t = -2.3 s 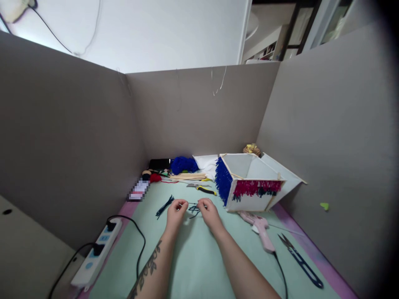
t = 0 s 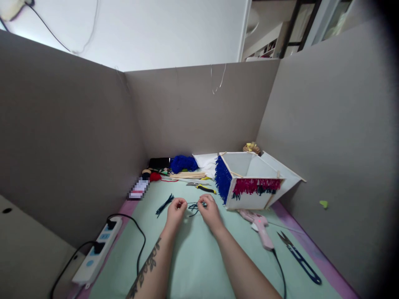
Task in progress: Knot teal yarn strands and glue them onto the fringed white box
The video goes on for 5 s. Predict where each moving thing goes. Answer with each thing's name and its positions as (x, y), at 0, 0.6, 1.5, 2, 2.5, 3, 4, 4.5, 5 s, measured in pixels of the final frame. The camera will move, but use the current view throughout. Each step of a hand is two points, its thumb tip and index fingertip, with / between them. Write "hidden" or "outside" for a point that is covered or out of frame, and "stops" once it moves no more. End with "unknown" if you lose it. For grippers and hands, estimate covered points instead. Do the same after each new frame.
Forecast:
bundle of teal yarn strands: (165, 205) (167, 203) (189, 207) (178, 200) (169, 204) stops
teal yarn strand: hidden hidden hidden (196, 197) (192, 202) (188, 206) (193, 205) stops
left hand: (187, 203)/(186, 205) (168, 205)/(166, 204) (191, 207)/(193, 207) (179, 201)/(180, 201) (191, 202)/(194, 206) (188, 201)/(190, 201) (192, 206)/(193, 208) (192, 207)/(190, 206) (195, 206)/(190, 206)
right hand: (200, 203)/(198, 204) (207, 205)/(201, 197) (197, 203)/(195, 203) (204, 198)/(203, 201) (194, 207)/(194, 206) (191, 212)/(188, 211) (193, 206)/(193, 205) (194, 204)/(196, 207) (197, 207)/(196, 206)

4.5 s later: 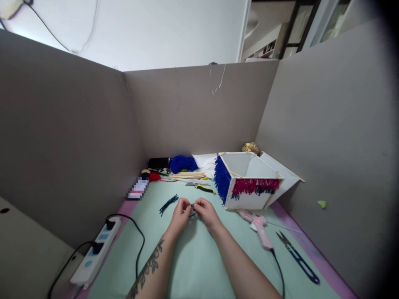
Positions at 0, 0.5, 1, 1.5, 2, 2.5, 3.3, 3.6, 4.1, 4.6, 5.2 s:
bundle of teal yarn strands: (169, 203) (169, 203) (169, 203) (169, 203) (169, 203) (169, 203) (170, 202) (172, 203) (188, 205) (163, 199) (162, 202)
teal yarn strand: (192, 205) (193, 205) (193, 203) (192, 204) (191, 200) (192, 199) (208, 201) hidden hidden hidden hidden
teal yarn strand: hidden hidden hidden hidden hidden hidden hidden hidden hidden (197, 197) (186, 203)
left hand: (191, 207)/(189, 206) (194, 206)/(189, 207) (194, 205)/(191, 199) (191, 203)/(189, 205) (185, 200)/(184, 202) (183, 200)/(183, 203) (170, 204)/(164, 198) (171, 205)/(171, 204) (188, 206)/(190, 206) (170, 199)/(166, 194) (188, 200)/(188, 202)
right hand: (194, 205)/(195, 207) (196, 207)/(196, 206) (196, 205)/(195, 206) (195, 204)/(195, 207) (199, 200)/(199, 203) (203, 198)/(202, 202) (207, 199)/(206, 198) (203, 200)/(202, 199) (195, 205)/(193, 202) (203, 198)/(203, 200) (191, 209)/(187, 211)

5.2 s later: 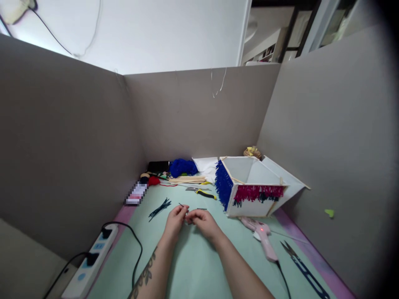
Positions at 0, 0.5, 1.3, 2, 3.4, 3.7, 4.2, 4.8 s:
bundle of teal yarn strands: (160, 208) (160, 208) (160, 208) (160, 208) (160, 208) (160, 208) (164, 205) (185, 208)
teal yarn strand: (186, 209) (192, 209) (193, 213) (194, 211) (188, 208) (191, 210) hidden hidden
left hand: (188, 206)/(188, 208) (191, 210)/(194, 215) (191, 214)/(193, 217) (195, 212)/(194, 218) (187, 207)/(186, 208) (189, 209)/(188, 211) (170, 207)/(165, 199) (182, 208)/(183, 208)
right hand: (191, 216)/(187, 218) (194, 209)/(195, 206) (194, 210)/(194, 213) (198, 210)/(196, 212) (199, 208)/(197, 201) (194, 210)/(191, 212) (207, 207)/(206, 199) (203, 205)/(199, 201)

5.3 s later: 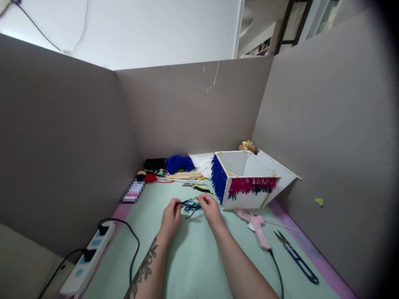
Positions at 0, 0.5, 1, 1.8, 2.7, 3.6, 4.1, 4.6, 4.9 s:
bundle of teal yarn strands: (181, 203) (183, 206) (157, 206) stops
teal yarn strand: (192, 199) (192, 203) (201, 198) (190, 205) (187, 208) (190, 205) (189, 207) stops
left hand: (181, 205)/(181, 205) (183, 206)/(184, 207) (174, 201)/(174, 202) (189, 207)/(187, 214) (189, 212)/(190, 216) (191, 209)/(190, 209) (188, 206)/(188, 211) (191, 210)/(185, 212) (191, 210)/(184, 210)
right hand: (198, 197)/(197, 200) (196, 198)/(195, 201) (203, 194)/(201, 196) (193, 200)/(196, 201) (188, 211)/(188, 210) (191, 205)/(192, 207) (191, 207)/(190, 209) (191, 207)/(191, 209) (188, 207)/(187, 204)

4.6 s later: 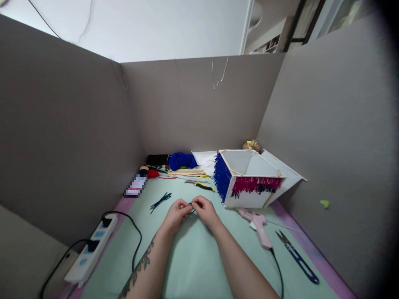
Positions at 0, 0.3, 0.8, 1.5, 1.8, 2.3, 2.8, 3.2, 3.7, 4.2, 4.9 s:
bundle of teal yarn strands: (161, 201) (161, 201) (161, 201) (161, 201) (161, 201) (161, 201) (161, 201) (163, 199) (181, 199) (180, 198) (160, 201)
teal yarn strand: (190, 203) (190, 204) (190, 204) (190, 203) (188, 200) (187, 201) (190, 199) (208, 195) hidden hidden hidden
teal yarn strand: hidden hidden hidden hidden hidden hidden hidden hidden hidden (195, 195) (184, 200)
left hand: (193, 206)/(187, 208) (193, 206)/(186, 206) (191, 206)/(187, 206) (189, 201)/(188, 205) (182, 197)/(183, 201) (184, 197)/(185, 202) (180, 197)/(182, 201) (165, 201)/(158, 195) (180, 200)/(182, 200) (179, 199)/(181, 199) (185, 198)/(185, 203)
right hand: (194, 203)/(193, 205) (190, 204)/(190, 201) (194, 204)/(192, 205) (193, 204)/(191, 206) (196, 202)/(194, 203) (190, 203)/(188, 206) (201, 195)/(199, 203) (206, 193)/(205, 193) (201, 196)/(198, 194) (205, 192)/(204, 194) (188, 210)/(192, 213)

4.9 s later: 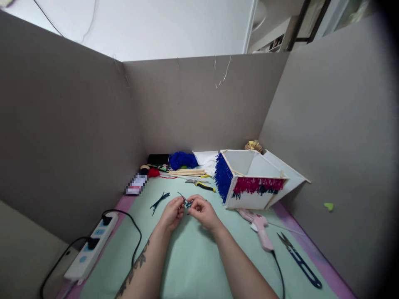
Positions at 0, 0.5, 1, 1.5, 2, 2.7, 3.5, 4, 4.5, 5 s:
teal yarn strand: (185, 199) (188, 201) (187, 203) (190, 203) (191, 201) (190, 202) (191, 204) (193, 202) (192, 201) (191, 197)
left hand: (186, 198)/(185, 203) (187, 206)/(189, 198) (189, 201)/(188, 205) (189, 202)/(190, 207) (190, 202)/(191, 204) (190, 206)/(191, 210) (191, 204)/(189, 208) (195, 204)/(192, 211) (192, 204)/(192, 203) (183, 197)/(182, 196)
right hand: (189, 210)/(193, 213) (193, 203)/(197, 206) (193, 201)/(194, 206) (195, 204)/(197, 199) (194, 202)/(195, 201) (191, 204)/(191, 206) (192, 208)/(193, 209) (197, 203)/(195, 204) (195, 203)/(192, 205) (200, 197)/(200, 199)

